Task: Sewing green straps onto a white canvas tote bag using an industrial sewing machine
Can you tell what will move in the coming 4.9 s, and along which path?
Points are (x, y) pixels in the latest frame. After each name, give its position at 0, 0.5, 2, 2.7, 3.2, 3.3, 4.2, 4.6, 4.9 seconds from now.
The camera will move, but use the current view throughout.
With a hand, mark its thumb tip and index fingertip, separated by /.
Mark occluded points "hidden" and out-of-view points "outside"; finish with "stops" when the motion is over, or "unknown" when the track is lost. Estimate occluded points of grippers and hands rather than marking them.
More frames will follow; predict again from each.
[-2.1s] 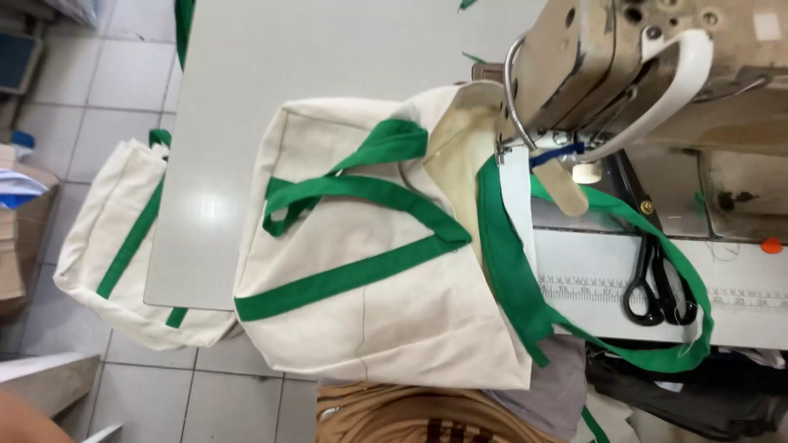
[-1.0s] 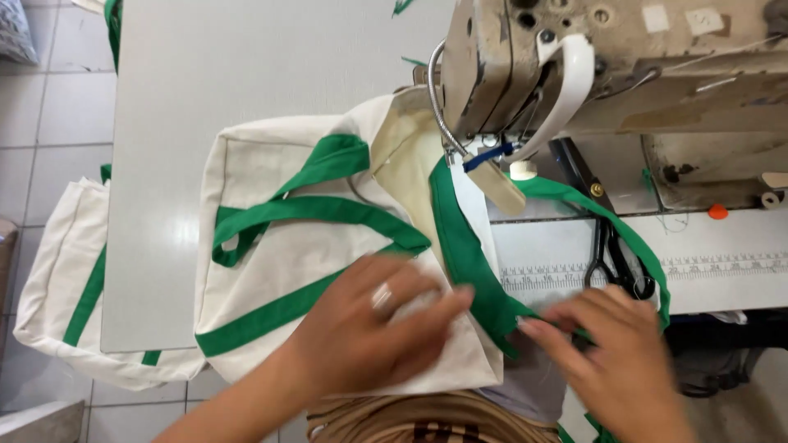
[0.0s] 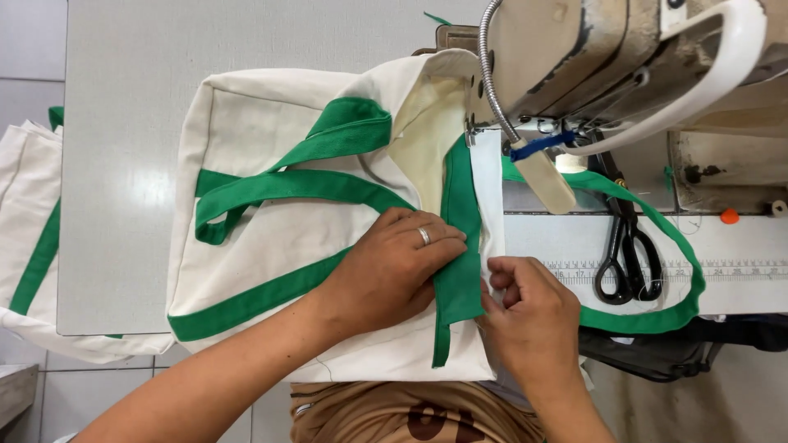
white canvas tote bag with green straps: (335, 224) (334, 222) (348, 219) (339, 217) (341, 219) (344, 211) (338, 197) (338, 190) (335, 185)
left hand: (436, 268)/(461, 252) (450, 258)/(458, 261) (461, 319)/(485, 277) (470, 267)/(473, 246) (472, 277)/(479, 229) (472, 274)/(478, 227) (469, 256)/(474, 192) (469, 248)/(475, 185) (466, 240)/(472, 176)
right hand: (483, 283)/(490, 267) (490, 278)/(496, 262) (492, 291)/(480, 259) (492, 296)/(481, 275) (495, 235)/(489, 208) (488, 227)/(483, 186) (490, 240)/(482, 173) (491, 235)/(483, 164) (490, 230)/(484, 159)

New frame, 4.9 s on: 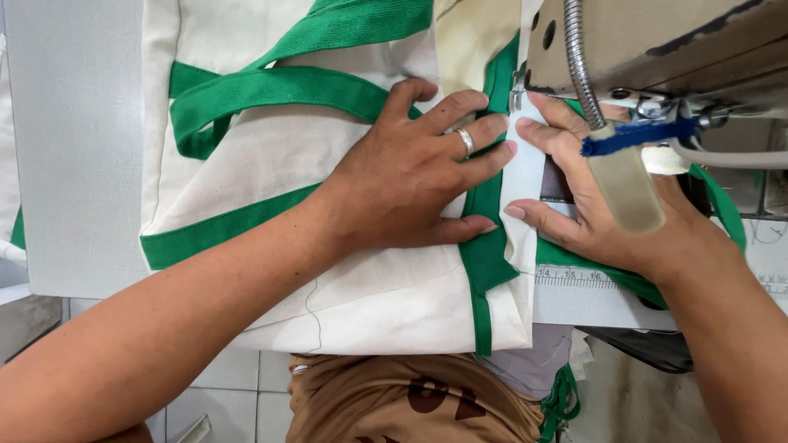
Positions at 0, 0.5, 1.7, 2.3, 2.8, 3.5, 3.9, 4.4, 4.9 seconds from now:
white canvas tote bag with green straps: (335, 141) (338, 171) (339, 175) (337, 178) (335, 178) (347, 183) (348, 179) stops
left hand: (487, 225)/(506, 147) (458, 224)/(474, 109) (457, 266)/(451, 274) (465, 268)/(453, 287) (470, 270)/(444, 290) (491, 280)/(470, 301) (486, 254)/(479, 238) (478, 267)/(489, 236) (477, 266)/(496, 244)
right hand: (518, 214)/(524, 122) (523, 263)/(503, 223) (485, 284)/(501, 312) (497, 295)/(523, 260) (505, 293)/(508, 293) (503, 309)/(503, 297) (496, 304)/(490, 278) (504, 304)/(491, 284) (503, 266)/(509, 207)

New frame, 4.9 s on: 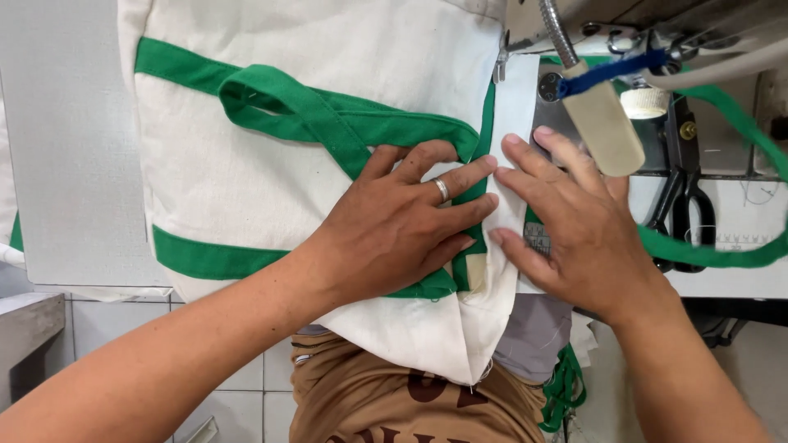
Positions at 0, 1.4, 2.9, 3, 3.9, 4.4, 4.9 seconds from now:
white canvas tote bag with green straps: (332, 148) (320, 106) (328, 110) (330, 111) (315, 144) (317, 124) (315, 129)
left hand: (469, 232)/(485, 206) (470, 164)/(500, 112) (466, 186)/(481, 171) (469, 191)/(487, 172) (434, 421)/(399, 416) (452, 245)/(477, 162) (456, 255)/(479, 162)
right hand: (494, 232)/(497, 172) (510, 216)/(510, 112) (510, 202)/(512, 180) (499, 195)/(510, 156) (483, 299)/(446, 270) (486, 313)/(460, 301) (468, 218)/(504, 222)

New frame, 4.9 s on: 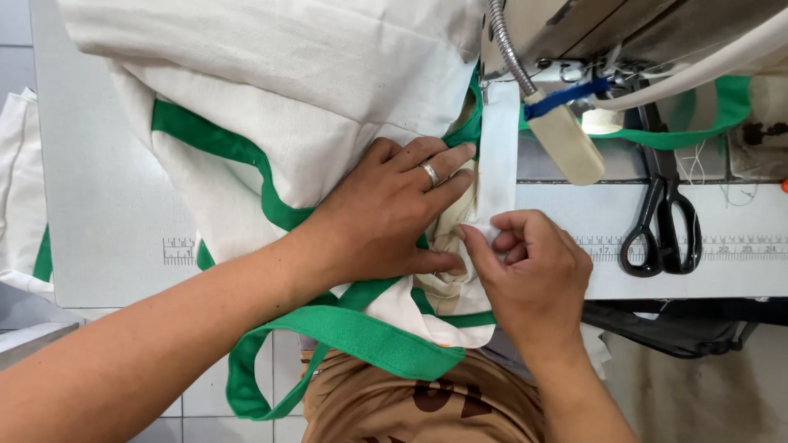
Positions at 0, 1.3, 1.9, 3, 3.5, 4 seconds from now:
white canvas tote bag with green straps: (320, 154) (321, 149) (321, 147) (318, 146) (317, 135) (318, 135)
left hand: (454, 263)/(470, 176) (469, 256)/(456, 179) (491, 209)/(485, 152) (483, 198)/(484, 127) (481, 181)/(485, 113) (471, 173)/(479, 128)
right hand: (464, 229)/(498, 230) (495, 242)/(481, 223) (488, 240)/(490, 247) (494, 165)/(491, 123) (496, 166)/(496, 108) (499, 168)/(501, 101)

